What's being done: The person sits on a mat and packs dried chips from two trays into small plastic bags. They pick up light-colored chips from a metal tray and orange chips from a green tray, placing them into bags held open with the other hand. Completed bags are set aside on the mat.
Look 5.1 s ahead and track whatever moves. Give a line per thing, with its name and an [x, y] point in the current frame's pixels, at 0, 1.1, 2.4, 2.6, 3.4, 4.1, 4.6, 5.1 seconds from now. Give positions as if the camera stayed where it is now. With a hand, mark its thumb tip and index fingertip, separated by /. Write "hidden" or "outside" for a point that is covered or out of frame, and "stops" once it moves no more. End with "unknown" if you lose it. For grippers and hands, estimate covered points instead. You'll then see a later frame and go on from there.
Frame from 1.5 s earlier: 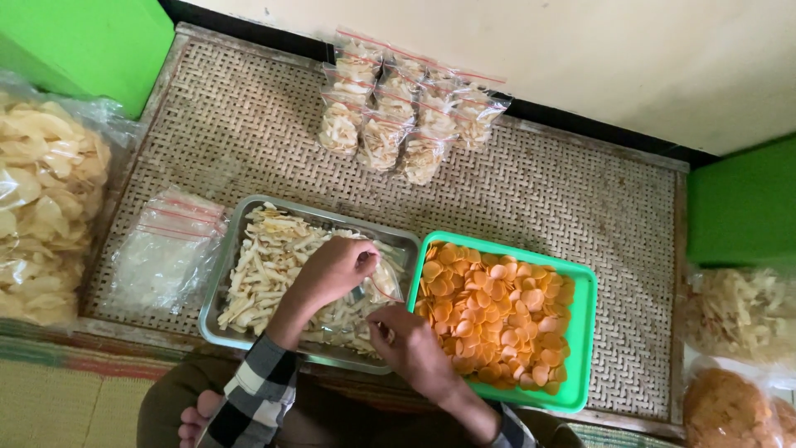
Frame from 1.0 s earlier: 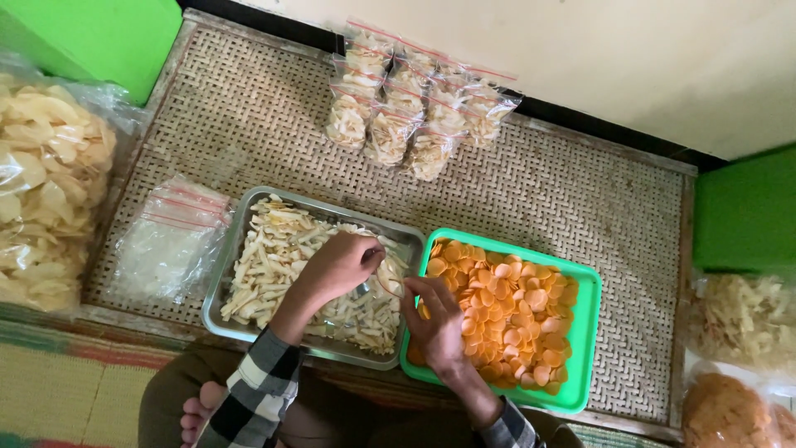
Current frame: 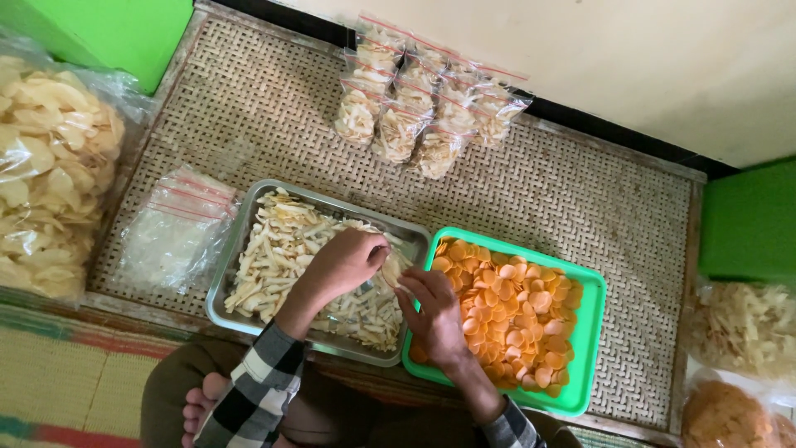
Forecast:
left hand: [387, 255]/[385, 261] [392, 252]/[393, 253] [387, 260]/[394, 257] [389, 262]/[397, 260] [389, 260]/[388, 268] [393, 255]/[399, 252] [388, 258]/[392, 257] [390, 264]/[392, 264]
right hand: [396, 286]/[399, 278] [377, 309]/[377, 309] [418, 290]/[418, 286] [410, 292]/[413, 285] [393, 297]/[395, 283] [394, 319]/[378, 304] [387, 314]/[376, 312] [405, 310]/[403, 300]

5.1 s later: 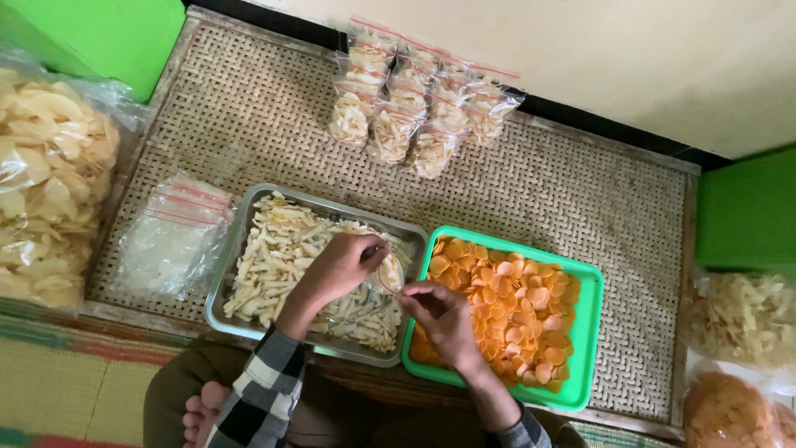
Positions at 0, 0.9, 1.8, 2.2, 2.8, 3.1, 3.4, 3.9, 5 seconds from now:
left hand: [385, 259]/[387, 259] [374, 251]/[377, 252] [386, 254]/[389, 253] [384, 254]/[387, 254] [395, 259]/[395, 269] [394, 261]/[390, 275] [390, 261]/[389, 276] [382, 257]/[383, 271] [370, 254]/[372, 257]
right hand: [400, 303]/[398, 293] [396, 315]/[392, 308] [368, 317]/[365, 317] [370, 332]/[365, 328] [407, 287]/[410, 277] [397, 288]/[398, 278] [400, 281]/[406, 273] [409, 276]/[412, 272] [376, 319]/[371, 314]

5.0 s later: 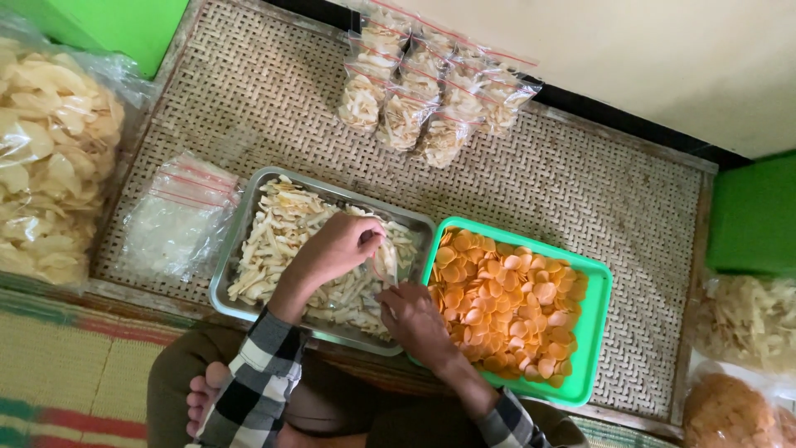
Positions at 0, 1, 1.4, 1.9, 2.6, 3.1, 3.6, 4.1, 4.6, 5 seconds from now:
small clear zip bag of pale chips: [386, 258] [390, 262] [390, 255] [391, 255] [398, 268] [385, 255] [384, 244] [398, 256] stops
left hand: [379, 243]/[381, 246] [382, 241]/[383, 245] [383, 239]/[386, 238] [383, 236]/[386, 237] [397, 252]/[399, 256] [377, 237]/[385, 237] [371, 225]/[380, 223] [390, 239]/[398, 238] [392, 243]/[388, 243] [386, 238]/[392, 248]
right hand: [383, 308]/[378, 303] [405, 280]/[410, 274] [367, 306]/[367, 303] [376, 310]/[375, 304] [398, 282]/[409, 273] [399, 282]/[400, 276] [389, 291]/[382, 286] [390, 295]/[380, 293] [385, 297]/[375, 288] [386, 308]/[381, 303]

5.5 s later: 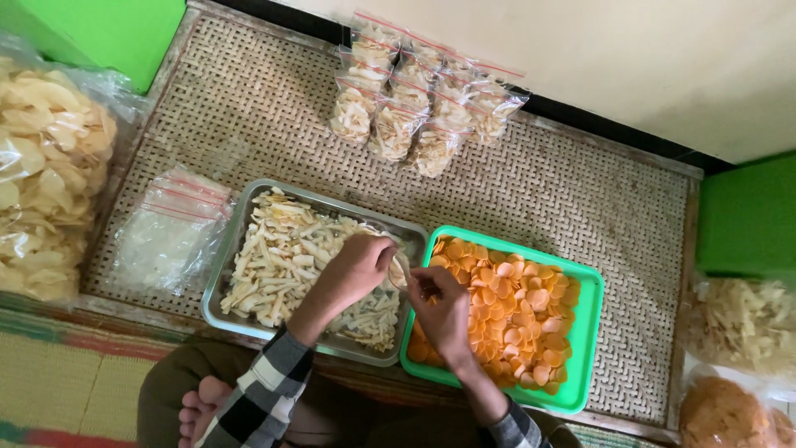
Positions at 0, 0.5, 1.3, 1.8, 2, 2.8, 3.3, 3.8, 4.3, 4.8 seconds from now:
small clear zip bag of pale chips: [398, 269] [398, 267] [395, 269] [391, 264] [387, 265] [387, 256] [391, 254] [393, 259] [401, 271] [393, 261]
left hand: [392, 256]/[390, 266] [393, 257]/[388, 268] [389, 252]/[388, 263] [386, 257]/[384, 251] [383, 252]/[380, 255] [381, 241]/[379, 242] [386, 240]/[387, 237] [385, 244]/[386, 245] [395, 255]/[396, 267] [386, 242]/[385, 259]
right hand: [409, 280]/[411, 274] [404, 274]/[408, 271] [411, 272]/[410, 258] [396, 291]/[391, 285] [400, 290]/[399, 290] [380, 313]/[384, 313] [361, 316]/[353, 307] [370, 310]/[370, 306] [410, 278]/[412, 275] [398, 323]/[397, 316]

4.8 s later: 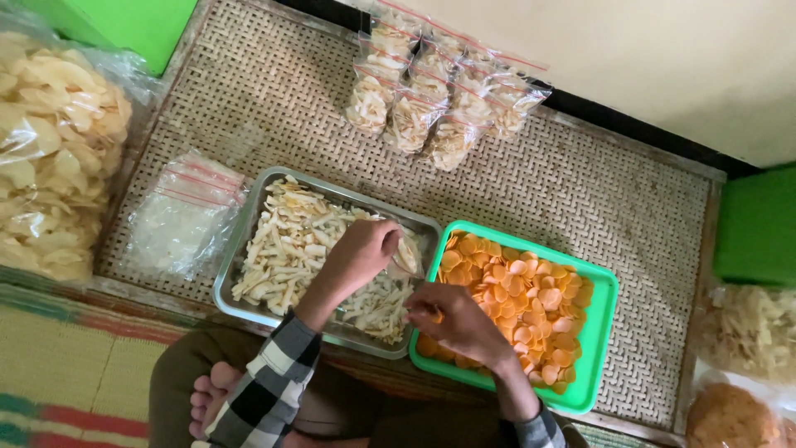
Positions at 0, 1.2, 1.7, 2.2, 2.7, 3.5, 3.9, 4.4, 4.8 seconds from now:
left hand: [398, 235]/[396, 252] [405, 245]/[400, 261] [402, 239]/[396, 250] [396, 237]/[396, 243] [398, 239]/[396, 250] [412, 254]/[407, 264] [411, 254]/[406, 265] [397, 242]/[399, 249] [399, 242]/[402, 250]
right hand: [408, 318]/[407, 311] [424, 271]/[430, 266] [425, 289]/[422, 280] [394, 305]/[372, 287] [378, 302]/[376, 303] [424, 271]/[434, 264] [413, 273]/[420, 262] [419, 293]/[416, 288] [369, 322]/[355, 301]

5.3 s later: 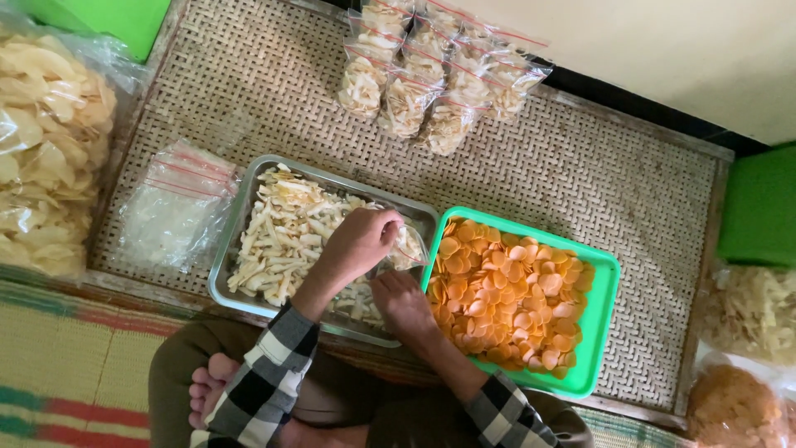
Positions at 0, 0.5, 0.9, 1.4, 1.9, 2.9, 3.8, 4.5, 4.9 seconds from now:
left hand: [396, 224]/[393, 238] [393, 220]/[393, 235] [395, 230]/[391, 242] [397, 235]/[398, 239] [397, 233]/[396, 241] [399, 232]/[396, 242] [396, 230]/[395, 236] [400, 241]/[394, 252] [396, 246]/[395, 255]
right hand: [376, 291]/[372, 289] [371, 285]/[370, 280] [413, 267]/[422, 261] [419, 259]/[422, 259] [412, 264]/[422, 254] [374, 297]/[369, 286] [383, 291]/[384, 287] [428, 255]/[431, 257] [433, 259]/[430, 259]

